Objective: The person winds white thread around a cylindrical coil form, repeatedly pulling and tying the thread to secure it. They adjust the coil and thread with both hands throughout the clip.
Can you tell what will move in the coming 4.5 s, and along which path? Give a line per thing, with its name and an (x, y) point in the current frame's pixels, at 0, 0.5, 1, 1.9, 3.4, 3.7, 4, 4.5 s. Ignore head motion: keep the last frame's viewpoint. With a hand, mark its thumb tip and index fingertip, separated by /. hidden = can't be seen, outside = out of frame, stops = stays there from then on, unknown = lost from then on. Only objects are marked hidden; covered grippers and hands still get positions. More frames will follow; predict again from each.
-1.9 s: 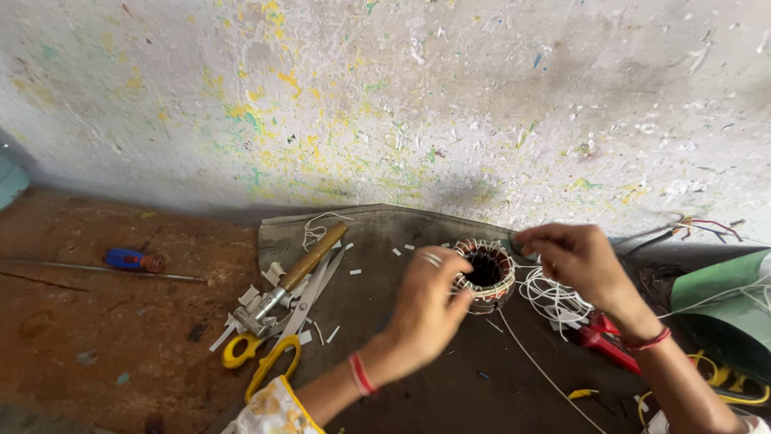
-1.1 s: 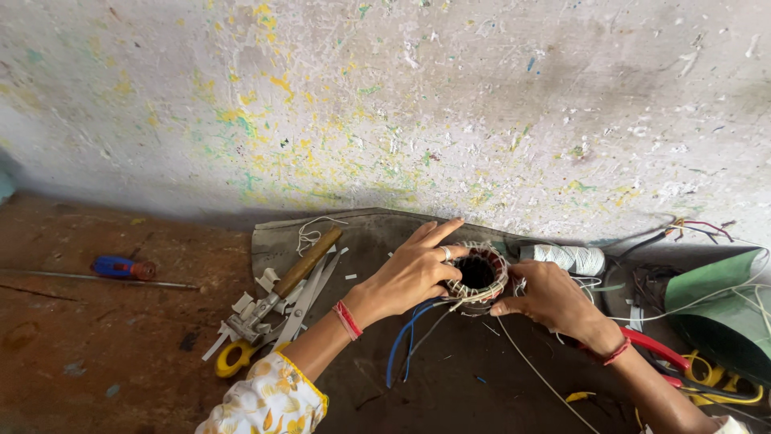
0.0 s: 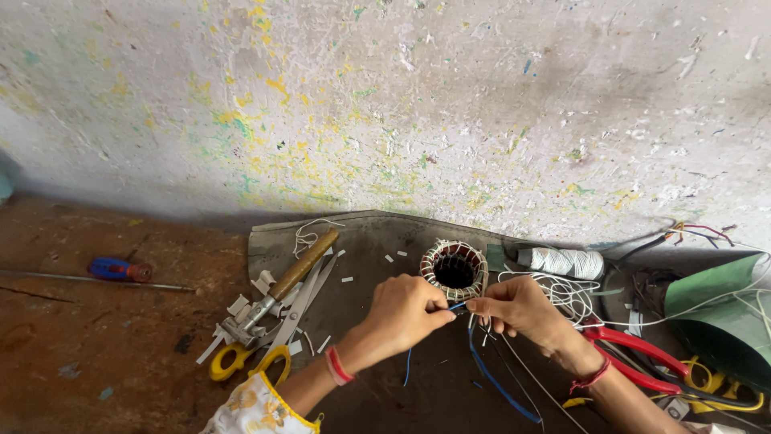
loose length of white thread: (557, 297) (557, 299) (559, 296) (555, 300) (490, 195) (448, 186) (506, 285) (478, 237)
left hand: (452, 314)/(443, 312) (444, 297)/(440, 305) (457, 311)/(466, 318) (445, 289)/(441, 289) (406, 188)/(410, 200) (434, 188)/(435, 194) (514, 243)/(513, 246) (457, 218)/(459, 223)
right hand: (469, 305)/(480, 319) (479, 313)/(485, 323) (486, 306)/(482, 313) (491, 293)/(486, 303) (729, 186)/(752, 193) (734, 199)/(723, 193) (528, 254)/(525, 258) (604, 208)/(585, 192)

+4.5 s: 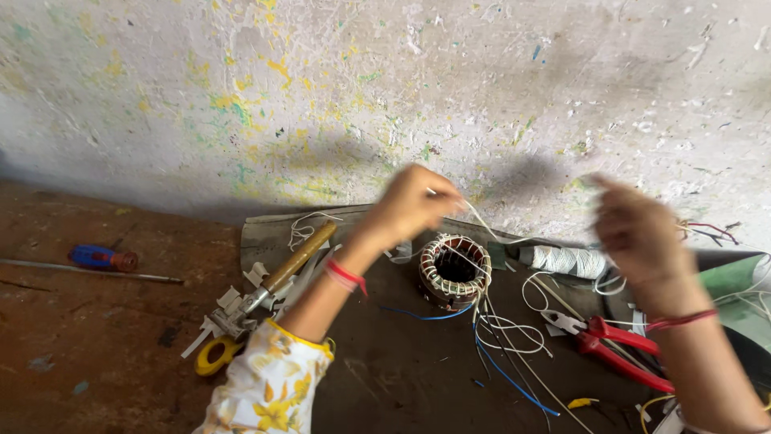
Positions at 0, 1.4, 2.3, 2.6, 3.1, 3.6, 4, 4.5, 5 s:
loose length of white thread: (482, 224) (492, 180) (526, 237) (539, 275) (553, 276) (546, 282) (550, 286) (545, 302) (540, 299)
left hand: (461, 203)/(463, 209) (408, 166)/(409, 173) (429, 183)/(431, 186) (517, 248)/(515, 252) (493, 229)/(489, 236) (523, 257)/(517, 263) (528, 254)/(523, 261) (472, 243)/(467, 250) (474, 259)/(470, 257)
right hand: (612, 194)/(592, 179) (654, 201)/(661, 202) (610, 261)/(631, 250) (519, 267)/(512, 258) (637, 259)/(654, 245) (537, 263)/(533, 265) (536, 271)/(534, 276) (534, 291)/(527, 291) (532, 287)/(532, 284)

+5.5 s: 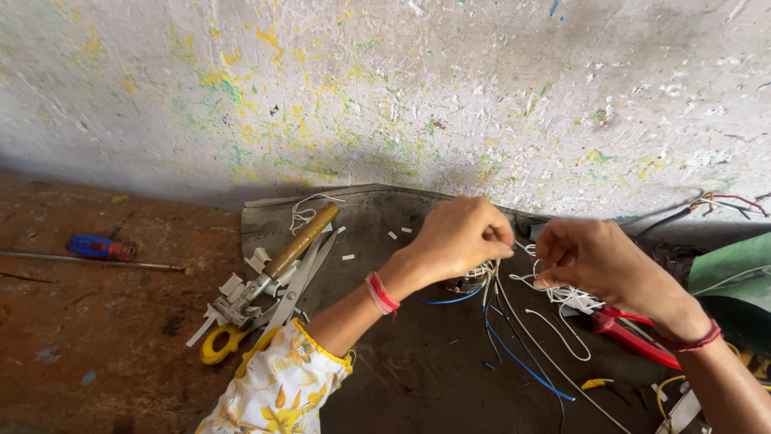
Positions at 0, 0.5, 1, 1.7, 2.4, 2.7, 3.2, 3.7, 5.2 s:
loose length of white thread: (560, 292) (547, 292) (549, 290) (550, 313) (550, 316) (550, 316) (549, 316) (557, 302) (548, 317)
left hand: (513, 252)/(508, 246) (525, 249)/(521, 249) (517, 241)/(514, 239) (467, 256)/(473, 261) (466, 258)/(475, 261) (464, 258)/(470, 264) (462, 257)/(462, 267) (480, 237)/(479, 248) (472, 213)/(465, 216)
right hand: (534, 274)/(542, 262) (537, 292)/(547, 262) (531, 258)/(530, 252) (506, 295)/(515, 306) (503, 289)/(515, 301) (504, 290)/(514, 302) (506, 287)/(516, 301) (525, 268)/(534, 278) (528, 291)/(539, 304)

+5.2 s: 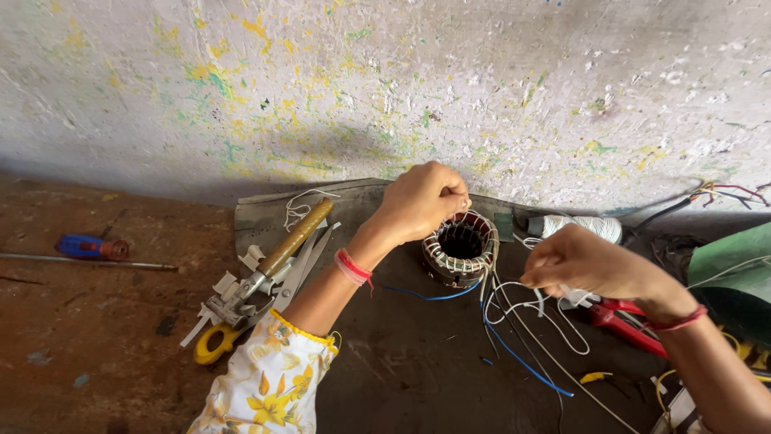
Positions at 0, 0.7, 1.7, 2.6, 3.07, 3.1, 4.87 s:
cylindrical stator coil with lead wires: (460, 248) (465, 248) (466, 250) (477, 240) stops
loose length of white thread: (545, 304) (548, 302) (544, 308) (541, 290) (556, 273) (556, 272) (573, 191)
left hand: (467, 201)/(460, 205) (470, 251)/(473, 249) (463, 247)/(468, 251) (456, 190)/(452, 205) (501, 176)/(494, 187) (496, 174)/(491, 184) (518, 225)/(519, 220)
right hand: (524, 279)/(535, 291) (501, 274)/(513, 287) (497, 274)/(499, 280) (507, 248)/(505, 231) (514, 211)/(500, 218) (516, 207)/(501, 218) (769, 111)/(729, 138)

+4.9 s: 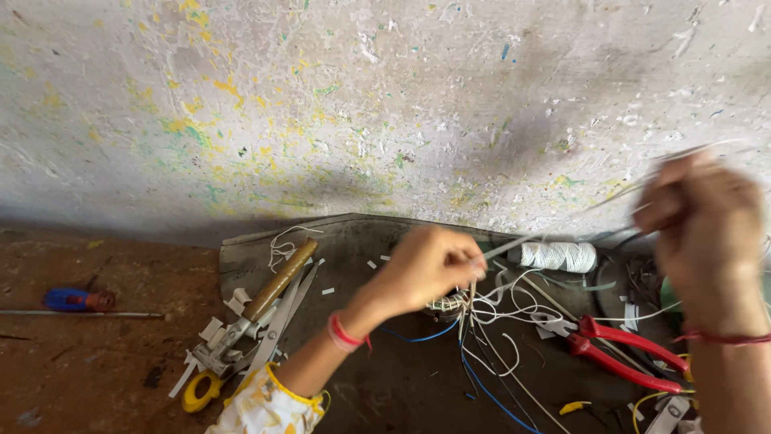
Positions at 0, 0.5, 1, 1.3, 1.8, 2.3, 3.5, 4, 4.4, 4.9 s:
loose length of white thread: (530, 239) (517, 242) (600, 213) (538, 235) (492, 267) (520, 252) (526, 249) (570, 228) (590, 228) (539, 308)
left hand: (481, 272)/(482, 266) (490, 249)/(498, 248) (483, 276)/(498, 247) (469, 254)/(469, 259) (490, 246)/(496, 242) (450, 325)/(449, 328) (448, 337)/(442, 338) (453, 308)/(455, 299) (456, 285)/(459, 278) (472, 264)/(481, 256)
right hand: (694, 167)/(663, 190) (546, 254)/(532, 242) (677, 174)/(652, 203) outside/(766, 185) (474, 279)/(474, 287) (530, 235)/(518, 241) (542, 233)/(528, 235) (595, 195)/(581, 220) (608, 210)/(598, 224) (556, 261)/(544, 233)

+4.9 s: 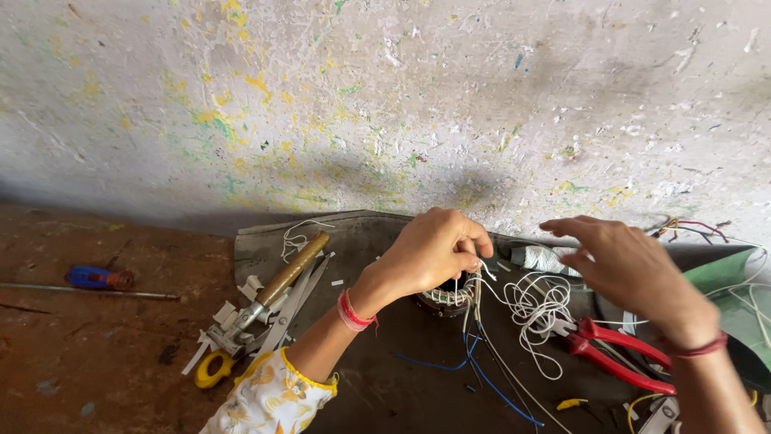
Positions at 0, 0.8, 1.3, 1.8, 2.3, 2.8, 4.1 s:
loose length of white thread: (537, 304) (532, 310) (532, 305) (532, 310) (524, 323) (520, 321) (525, 328)
left hand: (474, 260)/(483, 252) (477, 277)/(485, 262) (477, 278)/(471, 277) (475, 270)/(469, 272) (468, 254)/(459, 261) (475, 255)/(468, 263) (462, 277)/(479, 264)
right hand: (555, 261)/(544, 234) (506, 269)/(500, 271) (512, 259)/(506, 253) (515, 273)/(524, 262) (477, 288)/(474, 287) (475, 279)/(473, 287) (478, 286)/(476, 277)

